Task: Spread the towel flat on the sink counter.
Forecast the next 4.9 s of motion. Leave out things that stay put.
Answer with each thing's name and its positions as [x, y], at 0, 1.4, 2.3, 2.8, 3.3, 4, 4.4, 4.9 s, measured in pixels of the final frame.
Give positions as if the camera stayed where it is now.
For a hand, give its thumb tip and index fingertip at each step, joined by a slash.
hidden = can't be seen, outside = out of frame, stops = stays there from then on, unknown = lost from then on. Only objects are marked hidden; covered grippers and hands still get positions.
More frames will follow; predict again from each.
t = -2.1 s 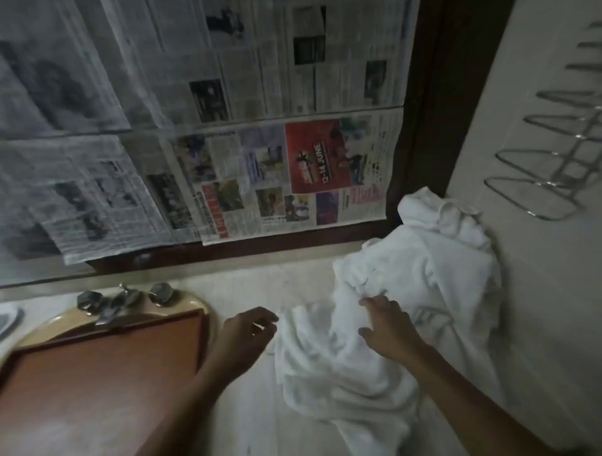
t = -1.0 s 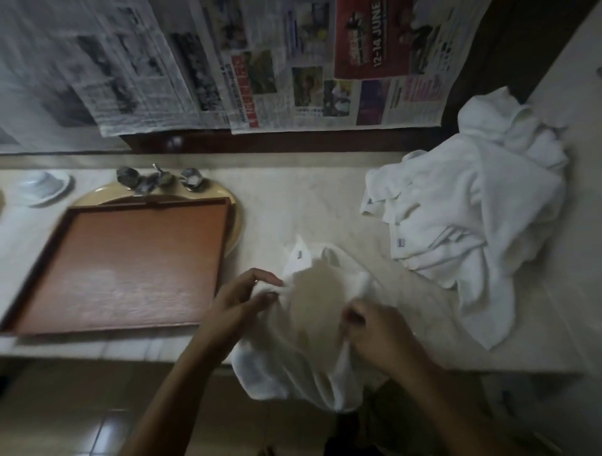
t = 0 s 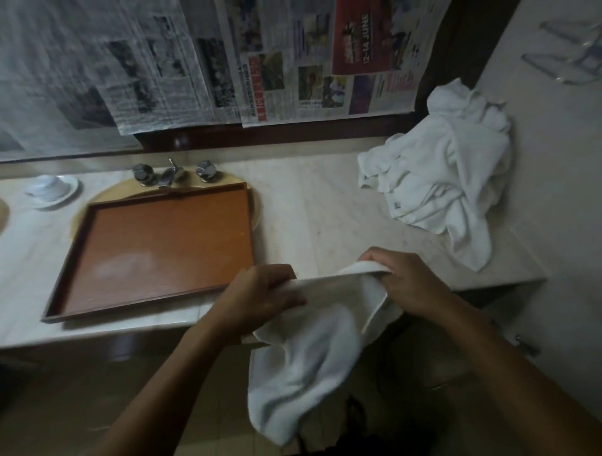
white hand towel: [315, 338] [290, 323] [366, 275] [364, 216] [345, 196] [339, 212] [340, 213] [347, 225]
left hand: [303, 297]/[286, 298] [268, 233]/[269, 243] [256, 242]/[255, 242] [252, 144]/[244, 150] [257, 125]/[251, 127] [307, 178]/[301, 167] [322, 206]/[315, 190] [344, 250]/[334, 234]
right hand: [372, 275]/[360, 274] [348, 281]/[353, 285] [457, 221]/[463, 223] [437, 127]/[439, 126] [400, 118]/[408, 114] [333, 183]/[333, 173] [337, 205]/[337, 192] [359, 256]/[356, 238]

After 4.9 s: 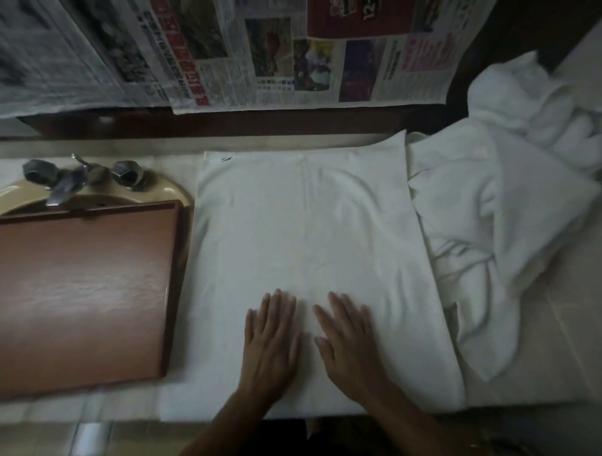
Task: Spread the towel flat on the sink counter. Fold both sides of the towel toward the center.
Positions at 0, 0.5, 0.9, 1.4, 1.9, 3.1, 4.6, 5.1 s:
white hand towel: [310, 287] [313, 292] [315, 296] [306, 303] [303, 301] [306, 285] [244, 285] [241, 277]
brown wooden tray: [80, 301] [80, 301] [57, 297] [47, 294] stops
left hand: [296, 334]/[289, 301] [218, 364]/[211, 340] [168, 363]/[159, 351] [207, 376]/[194, 336] [218, 424]/[214, 381] [435, 287]/[417, 280] [171, 285]/[172, 284] [194, 302]/[174, 282]
right hand: [320, 337]/[321, 305] [358, 354]/[363, 321] [303, 378]/[309, 335] [295, 377]/[304, 334] [332, 411]/[345, 376] [396, 140]/[401, 137] [199, 168]/[208, 167] [269, 182]/[281, 167]

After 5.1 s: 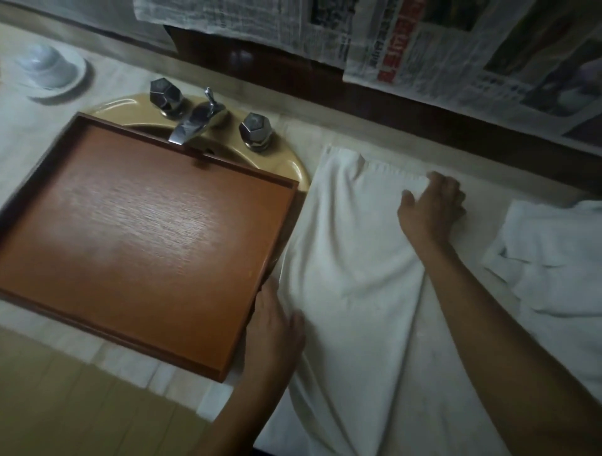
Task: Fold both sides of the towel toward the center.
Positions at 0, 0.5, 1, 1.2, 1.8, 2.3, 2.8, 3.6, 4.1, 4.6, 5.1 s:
white hand towel: [348, 296] [375, 311] [383, 330] [382, 338] [375, 348] [375, 375] [363, 358] [380, 359] [379, 335] [382, 322] [386, 311]
left hand: [297, 310]/[281, 277] [328, 320]/[322, 307] [352, 377]/[330, 376] [377, 417]/[361, 421] [296, 418]/[284, 426] [299, 434]/[300, 429] [287, 417]/[293, 420] [299, 383]/[297, 388] [354, 291]/[335, 290] [373, 190]/[366, 198] [377, 172]/[355, 179]
right hand: [408, 194]/[429, 181] [438, 205]/[452, 188] [387, 287]/[392, 259] [389, 286]/[392, 257] [386, 398]/[382, 371] outside [406, 412]/[417, 430] [449, 412]/[451, 425] [462, 311]/[465, 305] [463, 204]/[466, 193] [467, 204]/[471, 196]

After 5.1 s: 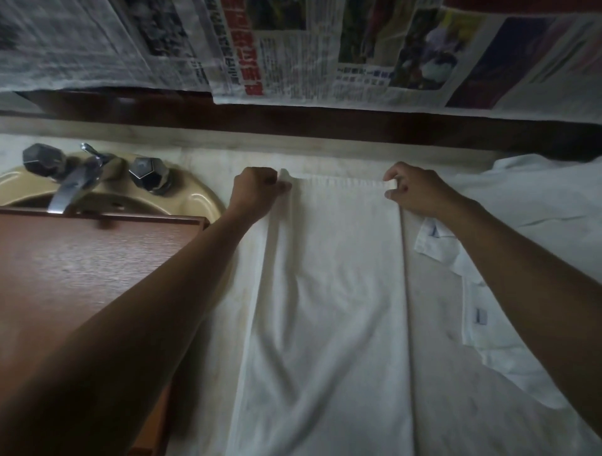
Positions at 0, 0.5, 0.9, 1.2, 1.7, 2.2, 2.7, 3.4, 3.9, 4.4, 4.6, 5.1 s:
white hand towel: [331, 324] [333, 326] [334, 327] [333, 321] [334, 323] [338, 322] [336, 323] [343, 323] [339, 309] [339, 294] [343, 305] [335, 306]
left hand: [286, 185]/[265, 198] [286, 180]/[280, 187] [291, 179]/[285, 172] [291, 181]/[288, 175] [295, 176]/[287, 170] [296, 174]/[289, 170] [305, 259]/[302, 237] [322, 337]/[316, 297] [337, 367]/[324, 322] [336, 387]/[321, 339] [333, 385]/[319, 338] [331, 382]/[320, 337]
right hand: [386, 193]/[388, 184] [394, 190]/[396, 187] [398, 184]/[401, 189] [398, 184]/[399, 185] [402, 189]/[404, 190] [408, 193]/[400, 179] [321, 226]/[309, 204] [294, 224]/[284, 198] [295, 227]/[288, 202] [307, 206]/[298, 184] [288, 290]/[268, 271] [337, 301]/[332, 266]

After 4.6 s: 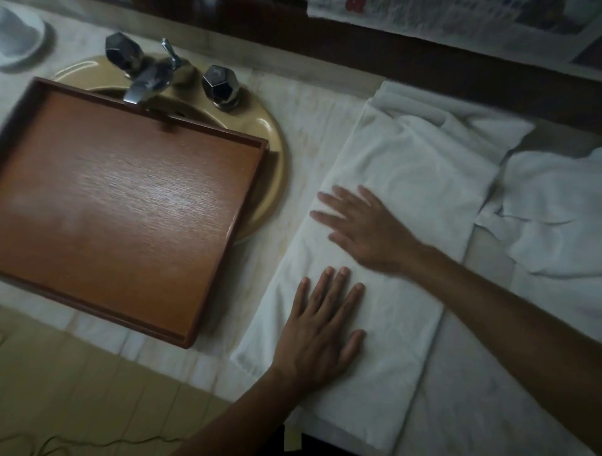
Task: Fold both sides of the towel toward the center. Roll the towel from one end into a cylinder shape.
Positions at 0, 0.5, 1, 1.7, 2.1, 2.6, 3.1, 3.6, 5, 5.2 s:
white hand towel: [386, 259] [377, 258] [383, 256] [379, 268] [371, 294] [378, 312] [386, 315] [385, 313] [386, 295] [388, 296]
left hand: [358, 330]/[355, 284] [357, 327]/[356, 283] [317, 302]/[324, 269] [280, 333]/[283, 292] [260, 419]/[288, 406] [256, 405]/[265, 407] [266, 410]/[282, 418] [285, 422]/[283, 418] [290, 375]/[292, 373] [280, 378]/[282, 381]
right hand: [332, 232]/[316, 211] [379, 254]/[382, 220] [380, 326]/[388, 290] [366, 399]/[380, 356] outside/[347, 424] outside outside/[364, 444] outside/[348, 439] [381, 416]/[380, 411] [390, 423]/[384, 424]

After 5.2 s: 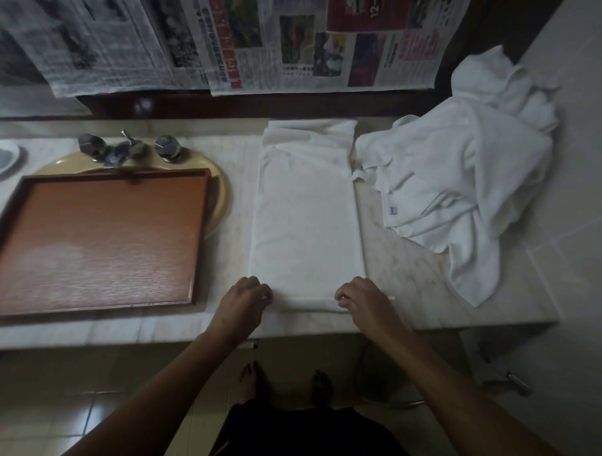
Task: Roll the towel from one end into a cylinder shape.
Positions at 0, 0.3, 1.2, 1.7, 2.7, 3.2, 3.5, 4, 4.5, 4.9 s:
left hand: [264, 304]/[265, 303] [254, 321]/[266, 306] [255, 292]/[255, 287] [264, 317]/[276, 297] [267, 297]/[270, 293] [293, 310]/[299, 288] [269, 314]/[281, 297] [272, 296]/[272, 299] [291, 315]/[297, 282] [252, 309]/[271, 280]
right hand: [343, 302]/[338, 302] [355, 312]/[344, 302] [360, 304]/[339, 288] [337, 309]/[328, 293] [338, 317]/[322, 301] [331, 319]/[322, 294] [345, 316]/[331, 300] [338, 315]/[323, 300] [328, 315]/[323, 285] [357, 312]/[340, 282]

